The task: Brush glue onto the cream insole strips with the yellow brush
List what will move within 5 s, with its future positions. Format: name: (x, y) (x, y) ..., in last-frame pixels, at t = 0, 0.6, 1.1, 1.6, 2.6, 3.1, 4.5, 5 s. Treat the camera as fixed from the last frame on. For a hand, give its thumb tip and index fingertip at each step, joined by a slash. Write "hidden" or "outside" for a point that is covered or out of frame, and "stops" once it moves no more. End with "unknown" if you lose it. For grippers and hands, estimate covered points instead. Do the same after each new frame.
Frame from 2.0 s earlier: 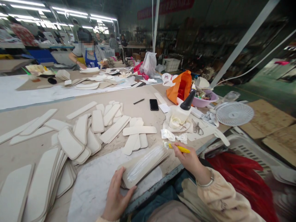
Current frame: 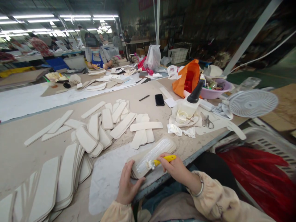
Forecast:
yellow glue brush: (163, 160) (181, 144) (202, 136) (201, 136) (185, 147) (173, 139) (176, 142) (174, 139)
cream insole strip: (146, 126) (146, 126) (146, 126) (148, 125) (159, 168) (152, 157) stops
left hand: (142, 177)/(133, 162) (140, 176)/(133, 161) (129, 161)/(129, 152) (135, 130)/(138, 126) (139, 181)/(137, 175) (134, 167)/(127, 162) (136, 165)/(131, 164) unknown
right hand: (160, 157)/(161, 166) (179, 140)/(180, 149) (204, 132)/(198, 134) (205, 133)/(199, 134) (176, 149)/(182, 147) (166, 142)/(169, 140) (170, 146)/(172, 143) (169, 144)/(170, 140)

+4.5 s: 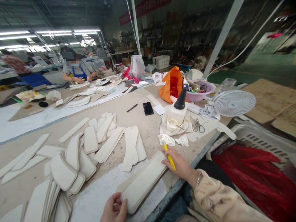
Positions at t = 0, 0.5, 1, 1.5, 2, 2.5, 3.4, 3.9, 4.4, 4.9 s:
yellow glue brush: (169, 157) (166, 153) (165, 161) (187, 183) (209, 208) (211, 214) (212, 209) (214, 198) (195, 176) (175, 157)
cream insole strip: (145, 181) (144, 178) (136, 181) (145, 208) outside outside outside (161, 219) (154, 206) (147, 187)
right hand: (164, 162)/(165, 158) (162, 161)/(163, 155) (162, 178)/(165, 166) (178, 204)/(185, 187) (197, 217)/(205, 207) outside/(207, 212) (199, 221)/(206, 209) (198, 205)/(206, 196) (186, 182)/(192, 177) (169, 161)/(172, 159)

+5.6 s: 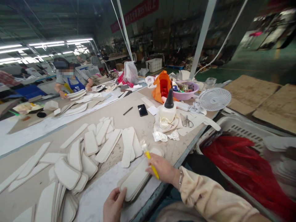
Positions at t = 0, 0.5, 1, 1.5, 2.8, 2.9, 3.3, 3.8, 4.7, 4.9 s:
yellow glue brush: (151, 162) (153, 162) (170, 149) (171, 150) (169, 149) (170, 149) (173, 152) (143, 177) (159, 159) (150, 182)
cream insole strip: (140, 176) (140, 174) (143, 170) (141, 171) (75, 152) (75, 153) (74, 156) stops
left hand: (127, 187)/(125, 192) (128, 187)/(126, 192) (124, 187)/(124, 193) (129, 187)/(125, 194) (85, 134)/(87, 134) unknown
right hand: (147, 171)/(148, 166) (150, 176)/(150, 167) (166, 154)/(167, 150) (167, 152)/(168, 150) (165, 153)/(166, 150) (165, 153)/(165, 150) (170, 154)/(167, 150) (141, 175)/(141, 178) (156, 162)/(155, 160) (149, 187)/(148, 186)

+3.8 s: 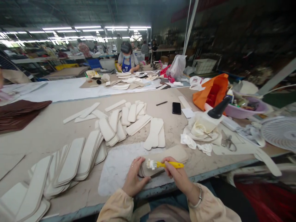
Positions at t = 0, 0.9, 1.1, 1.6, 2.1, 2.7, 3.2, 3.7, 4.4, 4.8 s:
yellow glue brush: (166, 165) (185, 159) (169, 173) (175, 163) (173, 164) (179, 155) (183, 156) (184, 159) (172, 175) (183, 158)
right hand: (165, 162)/(162, 165) (181, 160)/(179, 158) (167, 176)/(165, 175) (172, 159)/(172, 165) (170, 161)/(170, 166) (177, 151)/(177, 157) (181, 157)/(178, 155) (181, 162)/(179, 161) (171, 175)/(168, 173) (181, 161)/(178, 158)

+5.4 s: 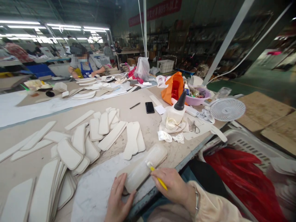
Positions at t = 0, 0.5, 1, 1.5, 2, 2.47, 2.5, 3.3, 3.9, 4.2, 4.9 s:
yellow glue brush: (158, 176) (168, 159) (173, 151) (194, 145) (192, 146) (191, 146) (190, 146) (166, 145) (163, 145) stops
cream insole strip: (132, 140) (132, 140) (132, 140) (132, 140) (131, 137) (147, 155) (152, 159) (147, 164) (145, 165) stops
left hand: (131, 190)/(126, 175) (131, 191)/(126, 175) (131, 190)/(126, 175) (122, 178)/(121, 169) (128, 156)/(127, 152) (133, 175)/(130, 186) (135, 179)/(133, 190) (128, 178)/(127, 187) (126, 177)/(124, 181) (128, 181)/(123, 180) (129, 181)/(123, 180)
right hand: (155, 176)/(151, 175) (164, 158)/(162, 161) (171, 149)/(169, 151) (194, 143)/(189, 143) (193, 143)/(188, 143) (188, 147)/(185, 145) (188, 148)/(185, 146) (161, 147)/(163, 146) (159, 147)/(160, 147) stops

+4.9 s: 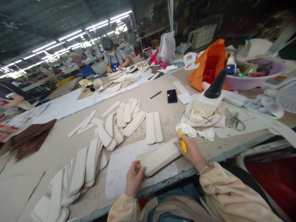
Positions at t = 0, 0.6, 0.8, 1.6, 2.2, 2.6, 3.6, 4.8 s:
yellow glue brush: (182, 141) (166, 156) (169, 155) (184, 146) (184, 159) (185, 161) (185, 155) (188, 152)
cream insole strip: (160, 156) (161, 157) (161, 156) (157, 160) (152, 159) (153, 160) (151, 154) (152, 155)
left hand: (145, 166)/(141, 163) (147, 165)/(140, 163) (147, 165)/(140, 164) (141, 157)/(137, 155) (122, 147)/(121, 144) (124, 149)/(121, 145) (127, 147)/(125, 141) (127, 152)/(127, 147)
right hand: (176, 142)/(178, 142) (165, 163)/(165, 160) (166, 164)/(167, 159) (176, 156)/(182, 150) (175, 162)/(182, 162) (177, 164)/(184, 163) (177, 156)/(183, 156) (180, 153)/(185, 154)

